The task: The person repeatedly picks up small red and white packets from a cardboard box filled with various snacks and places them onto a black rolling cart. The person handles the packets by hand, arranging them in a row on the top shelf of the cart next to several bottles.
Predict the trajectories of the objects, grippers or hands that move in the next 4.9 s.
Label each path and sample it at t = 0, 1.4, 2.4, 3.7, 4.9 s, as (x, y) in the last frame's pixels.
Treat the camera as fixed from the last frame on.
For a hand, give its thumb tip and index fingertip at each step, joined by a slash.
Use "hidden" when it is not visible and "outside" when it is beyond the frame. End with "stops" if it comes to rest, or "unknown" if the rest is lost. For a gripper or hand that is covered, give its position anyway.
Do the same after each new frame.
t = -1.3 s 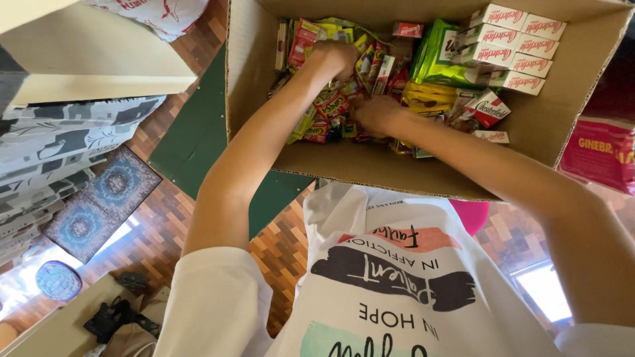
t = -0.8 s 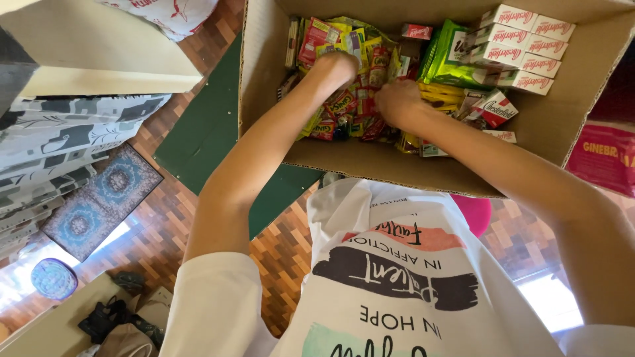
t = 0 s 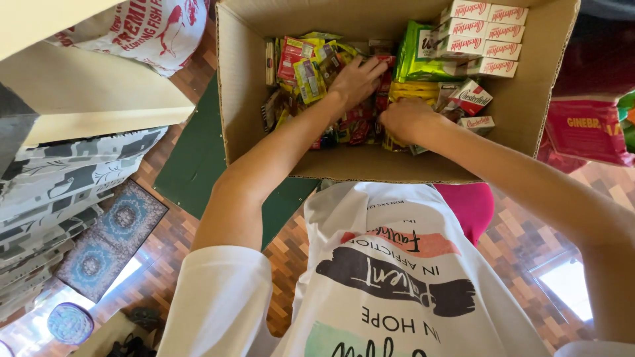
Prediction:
red and white Coffee-mate sachet: hidden (358, 100) (392, 106) (395, 123) (396, 128)
left hand: (357, 91)/(369, 82) (364, 122)/(361, 95) (390, 130)/(388, 109) (384, 136)/(373, 99) (390, 129)/(389, 115)
right hand: (399, 131)/(397, 130) (363, 109)/(373, 87) (404, 113)/(404, 121) (430, 116)/(418, 104) (404, 126)/(411, 103)

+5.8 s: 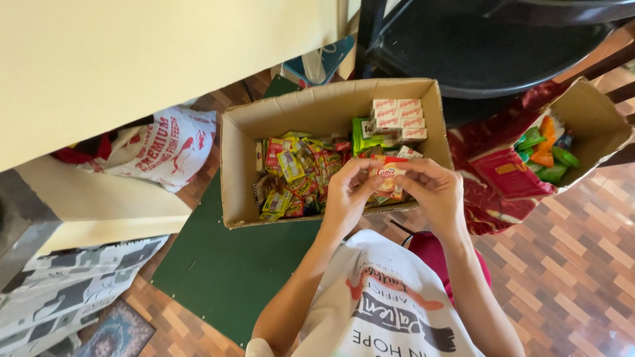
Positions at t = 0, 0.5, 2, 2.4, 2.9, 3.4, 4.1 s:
red and white Coffee-mate sachet: (390, 176) (418, 155) outside outside outside outside outside
left hand: (381, 179)/(381, 166) (406, 157)/(401, 141) outside outside outside outside outside
right hand: (397, 181)/(398, 165) (425, 163)/(427, 148) outside outside outside outside outside

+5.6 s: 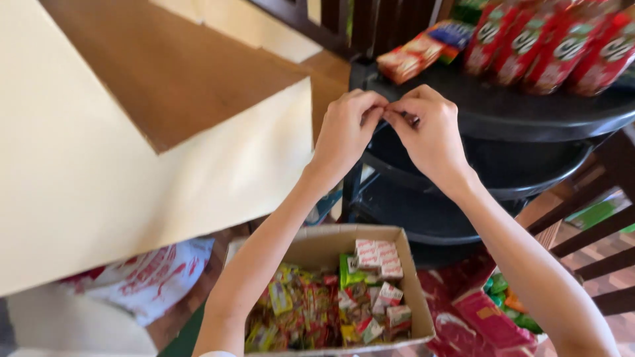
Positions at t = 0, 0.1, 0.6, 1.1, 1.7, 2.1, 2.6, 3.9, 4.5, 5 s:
red and white Coffee-mate sachet: hidden hidden hidden hidden hidden hidden (305, 263) (340, 287) stops
left hand: (380, 108)/(383, 104) (361, 137)/(365, 134) (286, 240)/(287, 238) (266, 284)/(267, 281) (275, 304)/(275, 297) (276, 288)/(276, 277) (300, 269)/(291, 252) (336, 288)/(336, 279) (340, 288)/(341, 281) (340, 292)/(340, 275)
right hand: (386, 114)/(389, 106) (369, 142)/(371, 135) (292, 242)/(293, 237) (273, 287)/(272, 283) (282, 305)/(278, 298) (277, 286)/(273, 283) (314, 267)/(310, 262) (342, 280)/(340, 275) (348, 278)/(353, 270) (350, 288)/(345, 273)

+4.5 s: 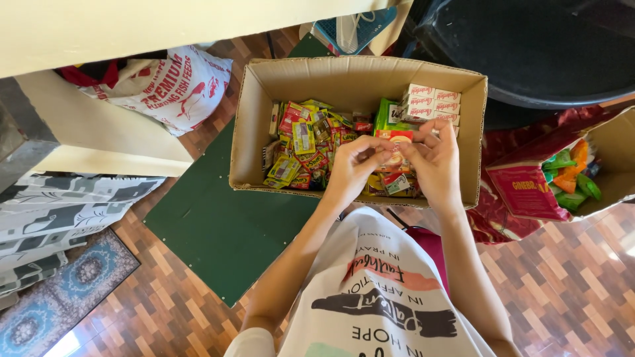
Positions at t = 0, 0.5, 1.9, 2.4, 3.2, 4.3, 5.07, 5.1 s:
red and white Coffee-mate sachet: (394, 151) (393, 148) (439, 120) (506, 68) outside outside outside outside
left hand: (388, 153)/(391, 147) (389, 158)/(394, 139) (427, 133)/(437, 109) (487, 78)/(505, 49) outside outside outside outside
right hand: (404, 144)/(414, 135) (404, 156)/(403, 137) (445, 137)/(450, 115) (520, 92)/(535, 56) outside outside outside outside

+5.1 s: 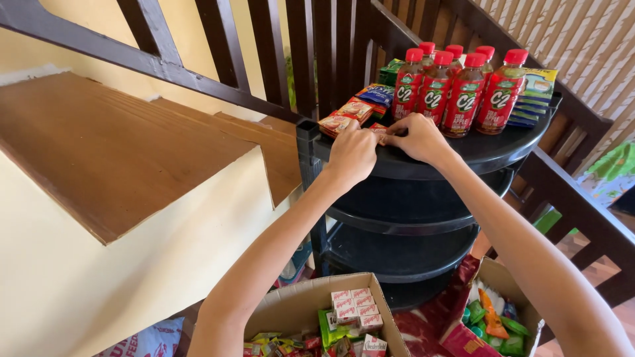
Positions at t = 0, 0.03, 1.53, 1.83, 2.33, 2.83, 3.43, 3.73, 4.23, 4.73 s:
red and white Coffee-mate sachet: (378, 133) (377, 133) (374, 83) (372, 59) (364, 72) (354, 100) (354, 107) stops
left hand: (367, 146)/(371, 147) (368, 146)/(372, 146) (366, 85)/(368, 72) (363, 59)/(364, 47) (357, 71)/(357, 64) (348, 96)/(348, 91) (345, 102)/(349, 100) (344, 83)/(342, 98) (345, 77)/(345, 102) (333, 78)/(326, 98)
right hand: (383, 142)/(388, 133) (382, 142)/(388, 133) (383, 91)/(382, 78) (384, 65)/(382, 50) (376, 75)/(376, 65) (364, 102)/(367, 97) (364, 107)/(366, 105) (370, 96)/(372, 100) (380, 74)/(357, 101) (381, 84)/(353, 109)

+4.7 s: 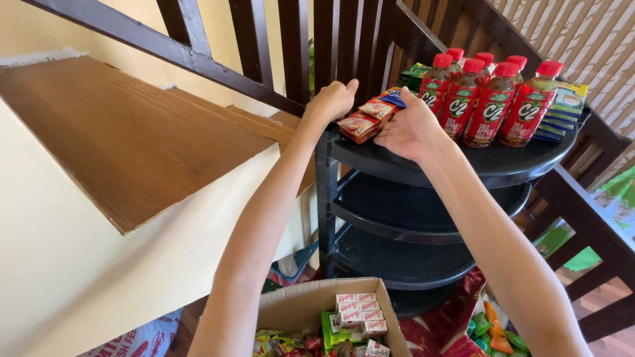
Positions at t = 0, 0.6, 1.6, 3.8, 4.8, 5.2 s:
red and white Coffee-mate sachet: hidden hidden hidden (268, 315) (317, 324) (323, 329)
left hand: (353, 77)/(344, 97) (351, 83)/(343, 104) (313, 269)/(310, 264) (268, 297)/(266, 301) (317, 331)/(302, 317) (318, 338)/(318, 330)
right hand: (404, 86)/(372, 110) (392, 83)/(354, 104) (324, 275)/(315, 257) (268, 319)/(269, 311) (321, 318)/(322, 313) (326, 330)/(333, 308)

